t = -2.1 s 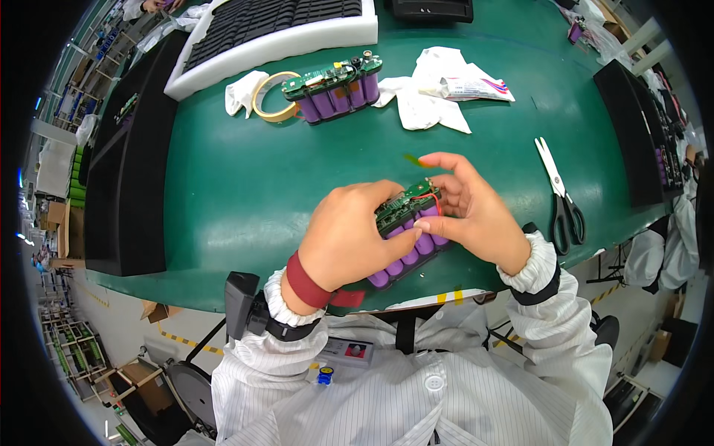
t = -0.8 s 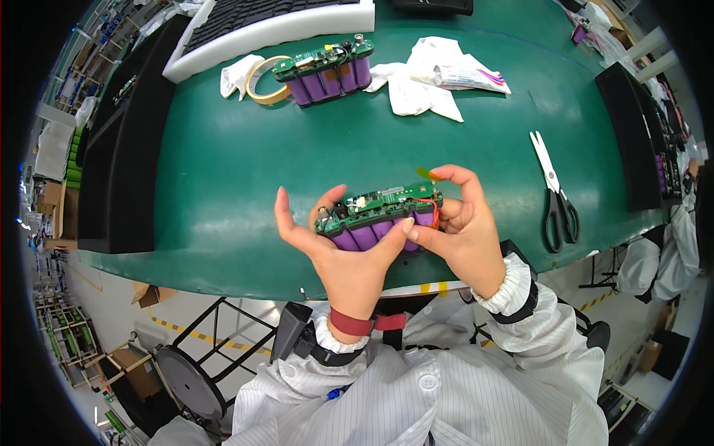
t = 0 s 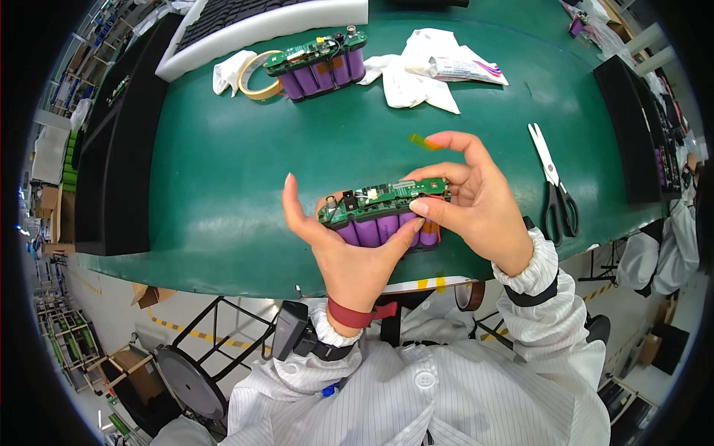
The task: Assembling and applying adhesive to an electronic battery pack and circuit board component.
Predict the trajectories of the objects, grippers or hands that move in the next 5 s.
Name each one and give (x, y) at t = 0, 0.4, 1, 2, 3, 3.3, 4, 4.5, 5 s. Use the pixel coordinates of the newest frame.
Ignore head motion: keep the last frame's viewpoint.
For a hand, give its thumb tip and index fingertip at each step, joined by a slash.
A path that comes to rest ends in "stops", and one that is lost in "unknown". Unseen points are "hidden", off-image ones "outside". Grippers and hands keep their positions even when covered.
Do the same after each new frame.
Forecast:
small strip of amber tape: (424, 142) (423, 146) (428, 148) (435, 152) (425, 154) (424, 154) (444, 148) (420, 216) (416, 209)
left hand: (415, 219)/(296, 170) (413, 219)/(303, 163) (408, 215)/(304, 161) (413, 212)/(307, 157) (417, 218)/(319, 155) (416, 217)/(320, 154) (415, 216)/(324, 153) (417, 214)/(330, 153) (416, 211)/(331, 154)
right hand: (415, 203)/(426, 146) (417, 199)/(426, 150) (415, 190)/(431, 149) (425, 199)/(436, 153) (423, 210)/(426, 160) (419, 210)/(426, 157) (437, 202)/(438, 156) (428, 224)/(433, 218) (425, 218)/(430, 211)

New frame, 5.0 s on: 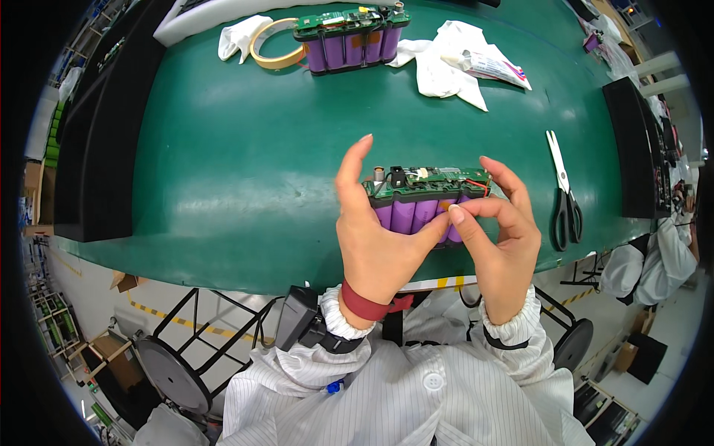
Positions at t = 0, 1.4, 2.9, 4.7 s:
left hand: (445, 207)/(363, 135) (446, 212)/(378, 149) (446, 212)/(371, 143) (442, 221)/(369, 159)
right hand: (455, 214)/(460, 208) (465, 222)/(478, 212) stops

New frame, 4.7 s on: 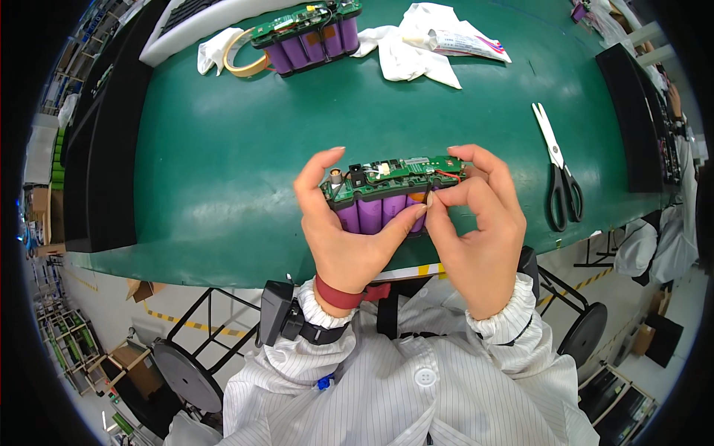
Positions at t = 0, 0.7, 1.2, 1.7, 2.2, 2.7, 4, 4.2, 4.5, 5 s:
small strip of amber tape: (422, 197) (417, 214) (418, 216) (421, 217) (418, 185) (419, 191) (431, 202) (430, 198) (425, 201) (426, 195)
left hand: (416, 207)/(333, 151) (398, 217)/(347, 158) (395, 220)/(398, 172) (396, 220)/(393, 176) (394, 182)/(390, 148) (414, 207)/(323, 140) (416, 201)/(335, 138) (424, 200)/(336, 138) stops
right hand: (438, 198)/(450, 198) (427, 218)/(442, 217) (425, 222)/(441, 222) (425, 222)/(443, 221) (430, 190)/(441, 187) (430, 196)/(441, 191) (435, 210)/(450, 208) stops

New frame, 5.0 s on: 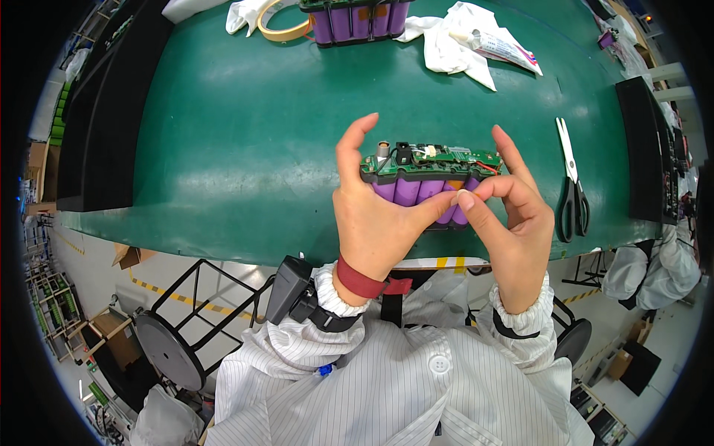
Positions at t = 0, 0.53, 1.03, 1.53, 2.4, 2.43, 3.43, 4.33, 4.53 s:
purple battery pack with green circuit board: (428, 184) (429, 184) (426, 186) (424, 184) (425, 186) (425, 186) (423, 195) (426, 204) (430, 202)
small strip of amber tape: (459, 187) (460, 187) (458, 186) (456, 186) (455, 187) (455, 187) (450, 202) (442, 211) (445, 210)
left hand: (453, 191)/(374, 119) (454, 192)/(377, 120) (450, 195)/(379, 121) (452, 191)/(377, 122) (451, 197)/(376, 125) (451, 197)/(377, 126) (429, 216)/(390, 143) (413, 210)/(424, 181) (421, 209)/(423, 178)
right hand: (462, 200)/(475, 202) (469, 199)/(481, 199) (470, 196)/(481, 195) (469, 193)/(481, 190) (468, 192)/(479, 191) (469, 192)/(479, 192) (464, 208)/(477, 205) (456, 215)/(468, 213) (457, 215)/(474, 216)

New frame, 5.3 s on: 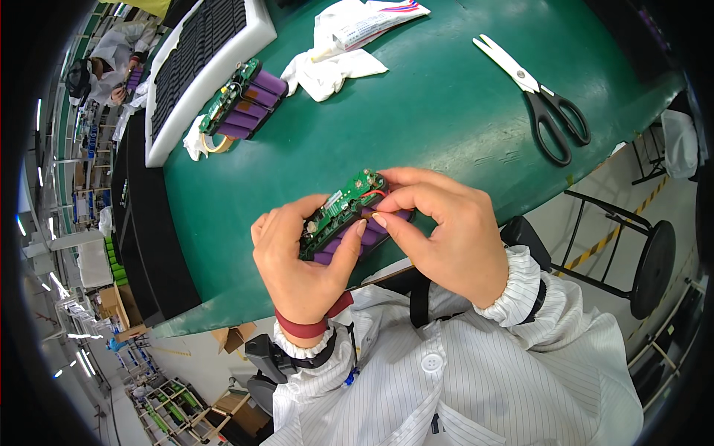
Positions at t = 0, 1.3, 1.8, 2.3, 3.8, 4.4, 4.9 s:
black-handled scissors with white blades: (532, 87) (533, 88) (531, 94) (544, 189) (531, 108) (508, 85) (508, 85)
small strip of amber tape: (369, 213) (363, 201) (365, 197) (352, 183) (354, 193) (346, 208) (351, 212)
left hand: (357, 223)/(327, 205) (356, 213)/(338, 194) (353, 210)/(334, 194) (338, 197)/(332, 184) (339, 209)/(335, 193) (340, 219)/(319, 207) (346, 226)/(320, 211)
right hand: (387, 218)/(396, 209) (558, 119)/(563, 98) (557, 138)/(568, 121) (557, 272)/(552, 228) (535, 161)/(559, 140) (364, 221)/(352, 211) (362, 218)/(352, 213)

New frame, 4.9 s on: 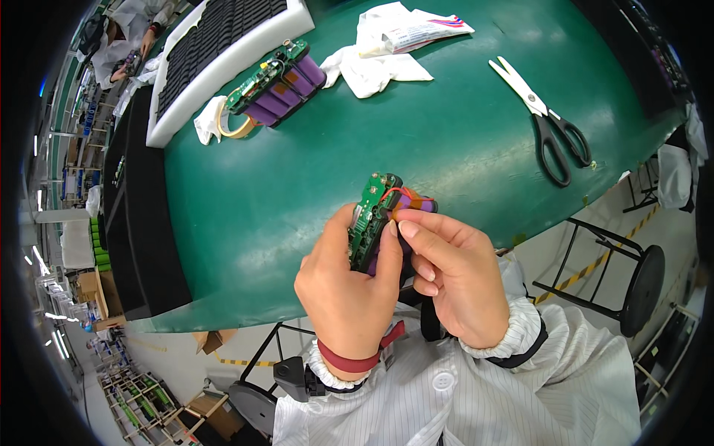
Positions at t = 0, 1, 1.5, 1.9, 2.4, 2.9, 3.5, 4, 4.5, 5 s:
purple battery pack with green circuit board: (385, 232) (366, 232) (370, 231) (374, 222) stops
black-handled scissors with white blades: (539, 109) (539, 109) (539, 109) (545, 111) (545, 118) (447, 192) (437, 183) (437, 183) (447, 174) (531, 97)
small strip of amber tape: (395, 215) (365, 211) (364, 207) (358, 199) (362, 198) (362, 198) (362, 197) (360, 199) hidden hidden
left hand: (387, 229)/(360, 211) (358, 218)/(338, 182) (360, 214)/(358, 204) (350, 212)/(348, 198) (355, 207)/(351, 195) (355, 208)/(355, 194) (353, 214)/(356, 195) (357, 212)/(356, 193) stops
right hand: (410, 222)/(393, 216) (375, 221)/(377, 216) (398, 222)/(401, 208) (573, 170)/(579, 144) (566, 162)/(573, 147) (474, 237)/(488, 174) (467, 210)/(480, 162) (469, 207)/(485, 167) (480, 193)/(500, 170) (552, 129)/(560, 121)

